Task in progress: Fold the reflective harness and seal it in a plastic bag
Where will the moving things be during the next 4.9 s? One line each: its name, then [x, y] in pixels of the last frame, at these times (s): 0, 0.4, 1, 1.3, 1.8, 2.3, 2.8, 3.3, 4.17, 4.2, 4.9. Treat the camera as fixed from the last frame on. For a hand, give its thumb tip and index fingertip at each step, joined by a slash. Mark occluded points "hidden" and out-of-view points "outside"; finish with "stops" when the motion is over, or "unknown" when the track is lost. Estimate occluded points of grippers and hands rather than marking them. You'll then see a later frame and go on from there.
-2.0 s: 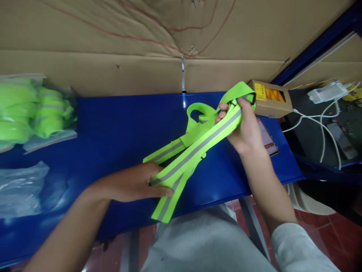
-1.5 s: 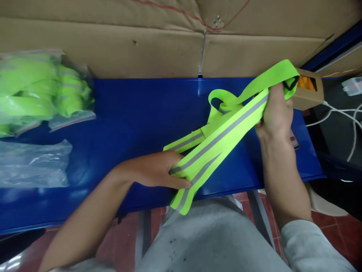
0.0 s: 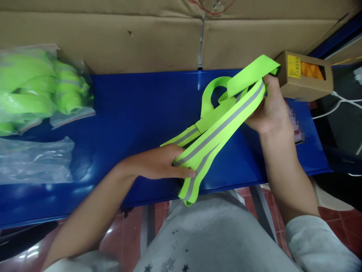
neon yellow reflective harness: [219, 125] [224, 124] [222, 125] [224, 121] [224, 122] [204, 123] [204, 121] [206, 126] [209, 125] [209, 125] [207, 130]
left hand: [197, 176]/[193, 178] [200, 170]/[200, 169] [198, 178]/[197, 176] [207, 151]/[202, 131] [231, 178]/[231, 153] [201, 169]/[208, 151] [202, 171]/[209, 153] [200, 170]/[207, 155] stops
right hand: [260, 72]/[251, 81] [262, 69]/[259, 82] [265, 60]/[249, 76] [266, 61]/[258, 83] [259, 70]/[254, 91] [224, 117]/[225, 84] [226, 109]/[224, 104] [230, 115]/[224, 103] [236, 110]/[238, 98] [237, 107]/[240, 96] [233, 103]/[221, 103]

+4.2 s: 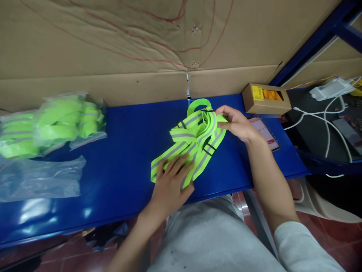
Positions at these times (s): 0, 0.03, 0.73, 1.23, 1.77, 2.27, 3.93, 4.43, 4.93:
right hand: [214, 127]/[215, 118] [214, 125]/[216, 116] [209, 122]/[204, 122] [223, 122]/[218, 120] [229, 114]/[223, 107] [225, 117]/[220, 115] [216, 105]/[219, 112] [203, 95]/[206, 100] [215, 71]/[209, 88]

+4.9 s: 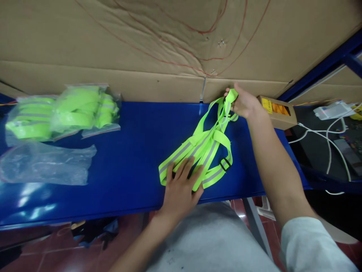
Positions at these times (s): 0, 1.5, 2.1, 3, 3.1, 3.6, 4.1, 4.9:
neon yellow reflective harness: [206, 144] [204, 142] [196, 143] [200, 149] [196, 150] [196, 148] [205, 139] [209, 145]
left hand: [200, 181]/[205, 168] [206, 186]/[204, 166] [196, 181]/[197, 164] [196, 140]/[196, 137] [208, 125]/[203, 121] [223, 106]/[213, 107] [204, 122]/[196, 121] [207, 114]/[201, 112]
right hand: [231, 81]/[223, 96] [220, 117]/[222, 106] [224, 112]/[222, 109] [225, 113]/[230, 113] [222, 109]/[228, 112] [220, 93]/[223, 100] [240, 81]/[228, 95] [218, 90]/[218, 104]

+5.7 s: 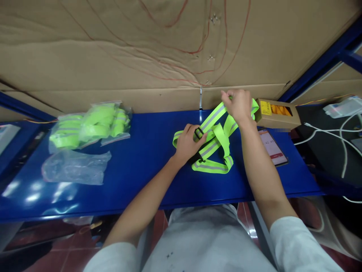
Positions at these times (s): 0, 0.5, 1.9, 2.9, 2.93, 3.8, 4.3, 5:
neon yellow reflective harness: [215, 141] [215, 141] [207, 152] [201, 154] [201, 154] [200, 155] [192, 156] [189, 153]
left hand: [205, 134]/[200, 129] [205, 130]/[196, 118] [206, 163]/[204, 147] [227, 139]/[230, 133] [227, 137]/[229, 133] [216, 132]/[213, 111] [190, 144]/[186, 146] [222, 153]/[218, 140]
right hand: [223, 92]/[225, 102] [196, 103]/[201, 109] [211, 104]/[213, 109] [254, 115]/[252, 111] [254, 114]/[253, 111] [241, 125]/[241, 115] [252, 113]/[254, 122] [248, 112]/[243, 123]

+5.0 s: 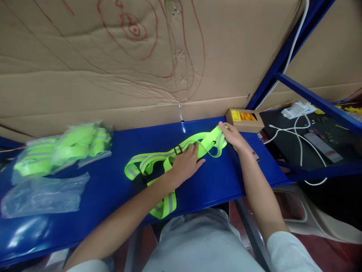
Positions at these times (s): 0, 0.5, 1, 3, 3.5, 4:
neon yellow reflective harness: [172, 162] [172, 162] [171, 164] [190, 147] stops
left hand: [203, 159]/[198, 147] [202, 153]/[203, 145] [199, 150]/[205, 143] [214, 154]/[208, 148] [213, 147]/[211, 150] [202, 163]/[195, 158]
right hand: [218, 120]/[218, 129] [218, 135]/[213, 133] [216, 138]/[215, 139] unknown

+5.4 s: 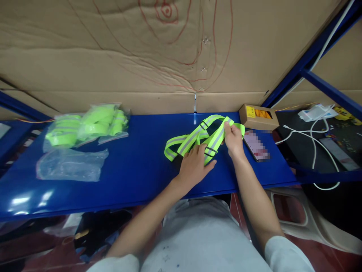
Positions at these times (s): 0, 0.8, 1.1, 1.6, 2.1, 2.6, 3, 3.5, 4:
neon yellow reflective harness: [203, 141] [179, 143] [179, 141] [179, 145] [179, 144] [181, 146] [181, 149] [189, 150] [187, 153]
left hand: [213, 161]/[205, 147] [189, 166]/[184, 156] [179, 164]/[182, 156] [174, 181]/[181, 173] [177, 185]/[179, 172] [179, 186]/[179, 177] [177, 188]/[176, 179] [173, 187]/[177, 180] [176, 190]/[179, 176]
right hand: [224, 120]/[225, 134] [222, 124]/[223, 129] [254, 137]/[251, 132] [215, 152]/[203, 148] [200, 147]/[193, 144] [185, 169]/[191, 171] [219, 155]/[213, 153] [227, 151]/[226, 143] [210, 161]/[214, 152]

